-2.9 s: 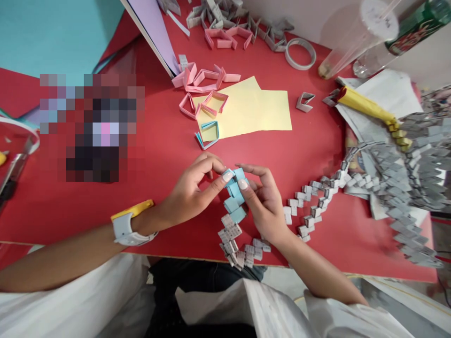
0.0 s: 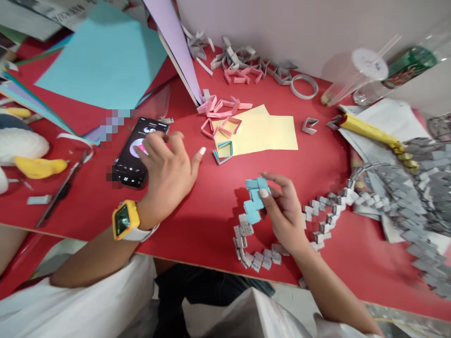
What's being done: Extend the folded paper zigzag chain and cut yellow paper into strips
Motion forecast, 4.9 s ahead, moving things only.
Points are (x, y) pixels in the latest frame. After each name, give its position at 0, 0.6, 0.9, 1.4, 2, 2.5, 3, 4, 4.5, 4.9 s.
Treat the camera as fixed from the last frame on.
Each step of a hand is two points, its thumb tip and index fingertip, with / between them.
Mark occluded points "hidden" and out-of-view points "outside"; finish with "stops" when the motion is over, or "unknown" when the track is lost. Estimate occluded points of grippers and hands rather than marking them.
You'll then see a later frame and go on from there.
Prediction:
grey and blue zigzag paper chain: (245, 227) (242, 239) (242, 239) (239, 242) (242, 237) (238, 233) (239, 239) (256, 269) (261, 270) (260, 265)
left hand: (207, 155)/(185, 139) (241, 198)/(243, 191) (243, 195)/(241, 193) (239, 202)/(241, 200) (238, 197)/(241, 195) (237, 194)/(241, 193) (238, 196)/(237, 200) (240, 219)/(247, 203) (241, 218)/(245, 206) (235, 212)/(238, 205)
right hand: (264, 192)/(263, 177) (255, 201)/(253, 186) (256, 200)/(253, 185) (251, 205)/(249, 195) (245, 200)/(242, 202) (244, 203)/(243, 206) (242, 208)/(241, 211) (246, 226)/(247, 232) (244, 232)/(248, 235) (252, 205)/(253, 196)

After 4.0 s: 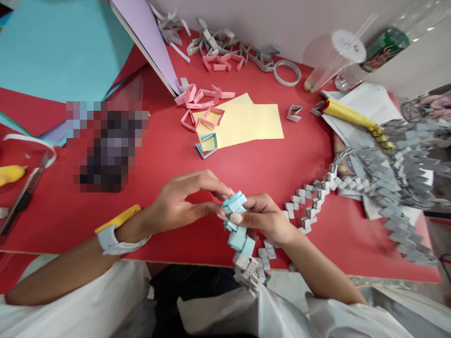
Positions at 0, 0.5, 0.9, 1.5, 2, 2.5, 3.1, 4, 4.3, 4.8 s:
grey and blue zigzag paper chain: (243, 261) (249, 261) (248, 256) (254, 259) (257, 256) (258, 261) (243, 251) (203, 229) (190, 222) (194, 222)
folded blue paper link: (208, 146) (208, 146) (208, 146) (208, 146) (208, 146) (208, 146) (208, 146) (218, 131) (226, 160) (230, 170)
folded blue paper link: (206, 144) (206, 144) (206, 144) (206, 144) (206, 144) (206, 144) (206, 144) (212, 135) (226, 162) (225, 174)
left hand: (225, 212)/(230, 195) (226, 212)/(230, 199) (222, 205)/(224, 198) (225, 211)/(229, 201) (229, 213)/(229, 199) (231, 218)/(229, 207) (238, 208)/(239, 189) unknown
right hand: (232, 219)/(234, 225) (230, 225)/(235, 228) (237, 197)/(239, 188) (238, 197)/(238, 202) (242, 192)/(242, 197) (239, 196)/(240, 201) (242, 190)/(241, 191) (217, 128)/(217, 117) (220, 159)/(224, 157) (240, 174)/(242, 177)

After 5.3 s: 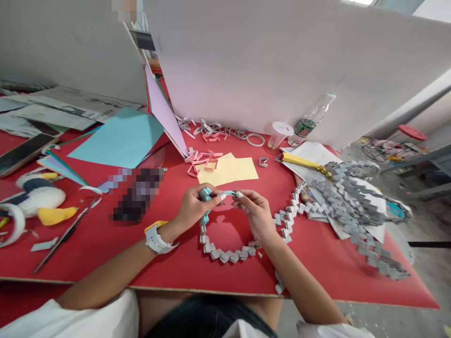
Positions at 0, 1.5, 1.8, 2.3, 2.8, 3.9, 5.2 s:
grey and blue zigzag paper chain: (203, 230) (199, 245) (199, 246) (200, 241) (195, 236) (195, 236) (208, 241)
folded blue paper link: (229, 193) (235, 211) (230, 217) (223, 209) (228, 206) (232, 202) (223, 205)
folded blue paper link: (230, 194) (230, 219) (224, 223) (222, 218) stops
left hand: (224, 195)/(220, 195) (225, 216)/(228, 212) (229, 217)/(230, 212) (225, 209)/(220, 202) unknown
right hand: (239, 194)/(237, 193) (233, 211)/(233, 192) (227, 224)/(230, 185) (224, 211)/(216, 206) (224, 205)/(220, 206) (227, 202)/(226, 201) (228, 209)/(221, 206)

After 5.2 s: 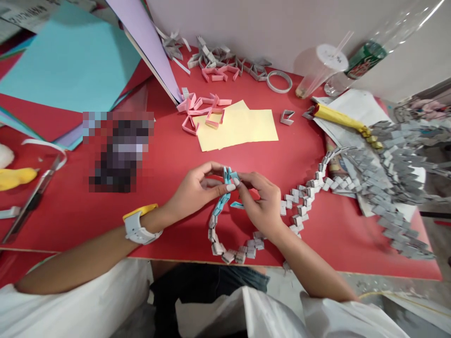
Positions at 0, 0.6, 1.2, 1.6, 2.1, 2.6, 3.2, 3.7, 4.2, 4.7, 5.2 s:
grey and blue zigzag paper chain: (213, 222) (217, 226) (225, 230) (229, 233) (227, 231) (227, 228) (223, 217) (224, 217) (221, 219) (224, 222) (218, 220)
left hand: (236, 188)/(228, 172) (232, 195)/(236, 176) (231, 191)/(237, 176) (233, 191)/(235, 172) (230, 191)/(235, 173) (230, 182)/(229, 168) (184, 174)/(171, 161) (89, 185)/(63, 182) (97, 194)/(76, 193) (242, 185)/(239, 175) (238, 184)/(240, 168)
right hand: (240, 182)/(230, 177) (237, 185)/(232, 185) (239, 183)/(249, 172) (242, 185)/(257, 187) (241, 185)/(246, 172) (243, 186)/(246, 162) (242, 177)/(241, 172) (245, 177)/(243, 176) (243, 177)/(240, 175) (244, 183)/(236, 179) (243, 180)/(237, 180)

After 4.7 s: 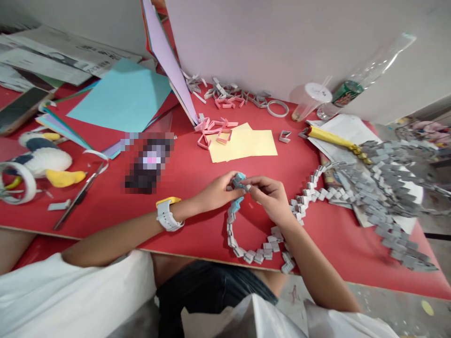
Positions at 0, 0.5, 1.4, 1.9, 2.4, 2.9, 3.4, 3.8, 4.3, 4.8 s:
grey and blue zigzag paper chain: (230, 219) (226, 216) (227, 214) (225, 216) stops
left hand: (246, 189)/(244, 182) (243, 187)/(244, 176) (246, 185)/(244, 175) (239, 181)/(243, 175) (235, 187)/(239, 180) stops
right hand: (248, 187)/(241, 184) (247, 184)/(242, 184) (251, 182)/(249, 187) (247, 182)/(245, 182) (243, 184)/(242, 183) (245, 187)/(242, 188) (244, 187)/(242, 188) (245, 189)/(242, 190) (244, 187)/(245, 191) (244, 189)/(250, 182)

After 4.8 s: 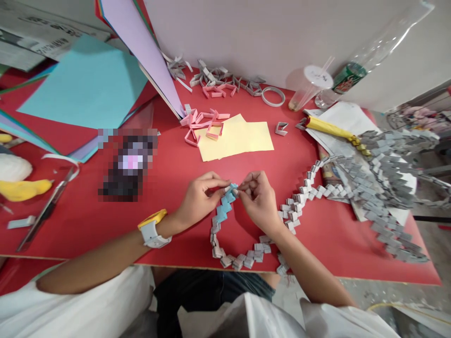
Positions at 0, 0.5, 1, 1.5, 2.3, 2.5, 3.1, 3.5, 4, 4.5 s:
grey and blue zigzag paper chain: (216, 226) (218, 223) (217, 227) (215, 222) (216, 224) (216, 225) (211, 229) (210, 229) (210, 228) (195, 229)
folded blue paper link: (233, 188) (235, 179) (233, 181) (233, 176) (234, 180) (234, 181) (235, 186) (235, 189) (236, 187) (233, 192)
left hand: (229, 188)/(234, 182) (231, 187)/(232, 167) (229, 192)/(231, 170) (228, 188)/(230, 168) (230, 189)/(229, 167) (231, 190)/(232, 175) (228, 192)/(237, 173) (227, 195)/(241, 181) (235, 194)/(238, 191) (231, 203)/(234, 206)
right hand: (239, 192)/(245, 184) (243, 182)/(245, 179) (242, 185)/(238, 190) (240, 183)/(243, 177) (241, 187)/(243, 184) (243, 189)/(252, 185) (243, 194)/(252, 193) (245, 197)/(249, 197) (246, 196)/(253, 202) (236, 203)/(231, 180)

